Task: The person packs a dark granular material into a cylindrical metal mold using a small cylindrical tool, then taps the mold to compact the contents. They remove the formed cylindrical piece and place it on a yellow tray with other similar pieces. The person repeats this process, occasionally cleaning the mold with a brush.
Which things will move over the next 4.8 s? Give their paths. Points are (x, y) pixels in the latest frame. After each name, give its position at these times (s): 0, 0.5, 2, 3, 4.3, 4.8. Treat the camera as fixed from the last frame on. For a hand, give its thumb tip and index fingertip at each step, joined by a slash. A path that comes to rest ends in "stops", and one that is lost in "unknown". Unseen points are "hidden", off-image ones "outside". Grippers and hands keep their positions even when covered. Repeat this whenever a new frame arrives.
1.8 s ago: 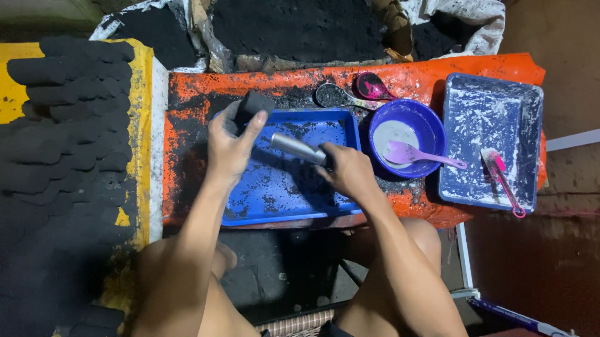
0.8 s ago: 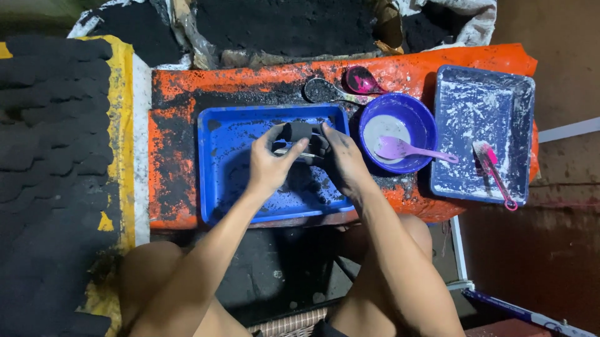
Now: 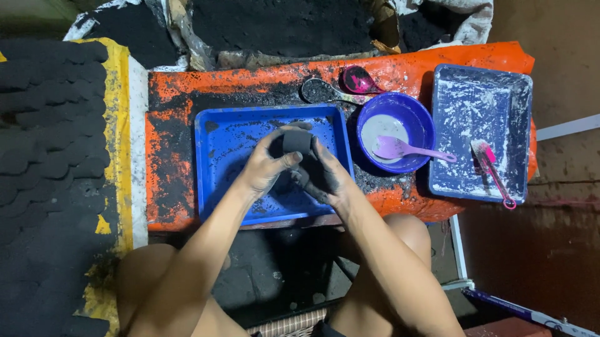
black charcoal briquette: (296, 142) (296, 140) (278, 137) (279, 160) outside outside
left hand: (308, 151)/(302, 127) (309, 163)/(276, 122) (282, 153)/(266, 127) (289, 167)/(270, 152) outside outside
right hand: (310, 138)/(292, 141) (309, 131)/(293, 131) (290, 137)/(285, 129) (302, 145)/(298, 147) (317, 229)/(320, 208) (318, 227)/(325, 201)

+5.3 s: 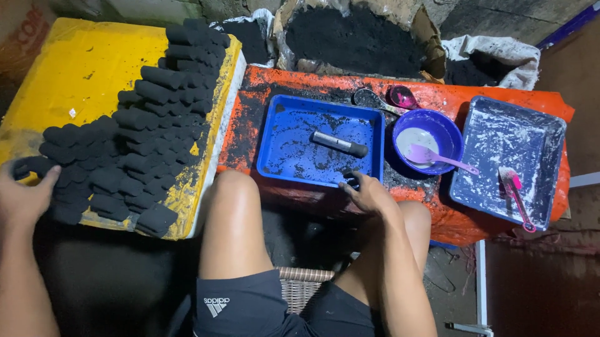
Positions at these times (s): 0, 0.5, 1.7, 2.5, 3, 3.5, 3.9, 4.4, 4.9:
silver metal tube mold: (332, 141) (332, 141) (300, 115) (287, 92) (297, 102) (310, 111) (310, 112) (313, 111) (299, 125)
black cylindrical plunger rod: (357, 150) (357, 150) (321, 141) (321, 137) (356, 123) stops
right hand: (340, 184)/(352, 173) (347, 171)/(348, 168) (319, 146)/(323, 146) (337, 143)/(331, 153) (357, 136)/(368, 126) (339, 134)/(328, 116) (317, 132)/(316, 123) (327, 120)/(329, 115) (322, 136)/(317, 130)

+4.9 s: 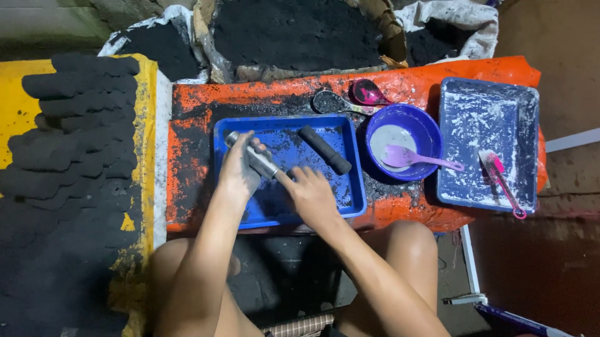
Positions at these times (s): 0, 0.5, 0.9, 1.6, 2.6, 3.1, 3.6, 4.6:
silver metal tube mold: (253, 156) (254, 150) (265, 153) (254, 146) (251, 147) (257, 143) (252, 144) (260, 141)
left hand: (254, 129)/(247, 139) (248, 120)/(246, 131) (256, 120)/(263, 138) (246, 118)/(251, 129) (247, 122)/(246, 129) (257, 118)/(250, 118) (244, 118)/(248, 127) (255, 118)/(257, 125)
right hand: (285, 184)/(276, 176) (272, 182)/(276, 180) (278, 177)/(273, 173) (275, 178)/(269, 174) (269, 181)/(263, 172) (288, 166)/(286, 173) (266, 174)/(266, 168) (274, 167)/(274, 170)

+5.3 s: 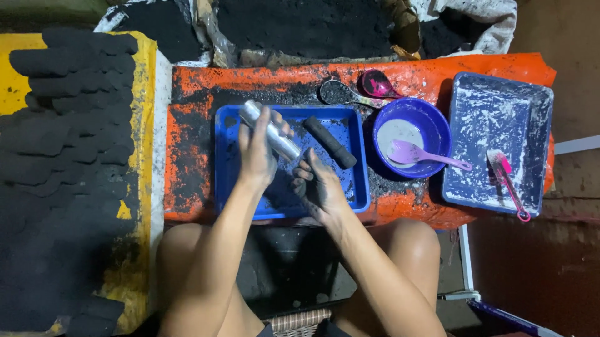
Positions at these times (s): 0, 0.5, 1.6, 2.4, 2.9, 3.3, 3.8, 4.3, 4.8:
silver metal tube mold: (271, 131) (257, 134) (258, 132) (276, 171) (276, 185) (282, 173) (286, 171) (272, 156) (287, 136)
left hand: (268, 108)/(268, 113) (254, 110)/(255, 120) (283, 125)/(270, 127) (281, 186)/(276, 176) (270, 192)/(273, 186) (273, 171)/(284, 164) (280, 176)/(296, 165) (278, 154)/(293, 150) (271, 126)/(272, 132)
right hand: (308, 149)/(308, 164) (293, 167)/(283, 157) (297, 149)/(295, 156) (298, 192)/(288, 173) (287, 209)/(276, 194) (276, 182)/(273, 178) (275, 198)/(282, 175) (283, 172)/(281, 185) (300, 164)/(295, 157)

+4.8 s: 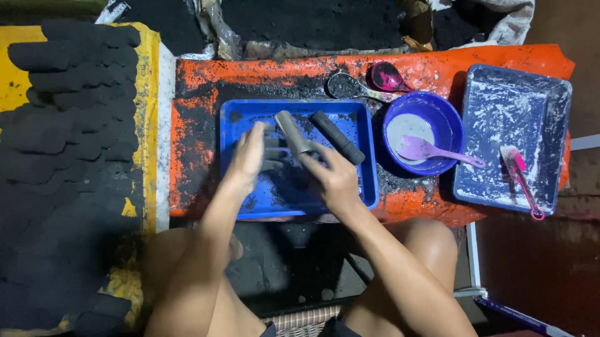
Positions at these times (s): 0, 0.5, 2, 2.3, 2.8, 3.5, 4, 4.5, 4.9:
silver metal tube mold: (293, 135) (283, 142) (277, 149) (270, 141) (260, 140) (284, 140) (287, 135) (286, 131) (271, 122)
left hand: (278, 125)/(278, 131) (293, 125)/(291, 127) (286, 121)/(286, 139) (280, 116)/(274, 125) (264, 120)/(261, 119) (291, 120)/(287, 129) (308, 120)/(304, 128) (304, 111)/(294, 112) (271, 112)/(269, 103)
right hand: (307, 164)/(301, 157) (270, 185)/(279, 174) (273, 174)/(277, 187) (290, 171)/(285, 167) (271, 183)/(279, 180) (288, 179)/(296, 149) (301, 159)/(293, 156) (288, 166)/(284, 155) (297, 162)/(289, 157)

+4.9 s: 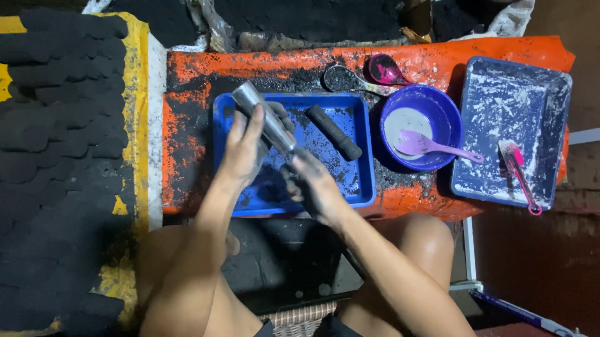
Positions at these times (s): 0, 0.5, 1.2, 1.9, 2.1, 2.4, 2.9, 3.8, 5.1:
silver metal tube mold: (265, 118) (284, 132) (280, 143) (275, 175) (274, 171) (270, 153) (267, 161) (248, 164) (253, 151)
left hand: (264, 108)/(263, 98) (298, 127)/(296, 107) (294, 163)/(279, 154) (272, 193)/(272, 188) (265, 179)/(267, 181) (256, 158)/(269, 151) (255, 166)/(264, 165) (241, 174)/(246, 170) (242, 152)/(261, 151)
right hand: (293, 160)/(285, 153) (267, 184)/(274, 163) (307, 150)/(309, 153) (296, 209)/(284, 192) (275, 208)/(266, 190) (285, 171)/(280, 159) (298, 177)/(280, 160) (288, 179)/(265, 168) (281, 170)/(273, 165)

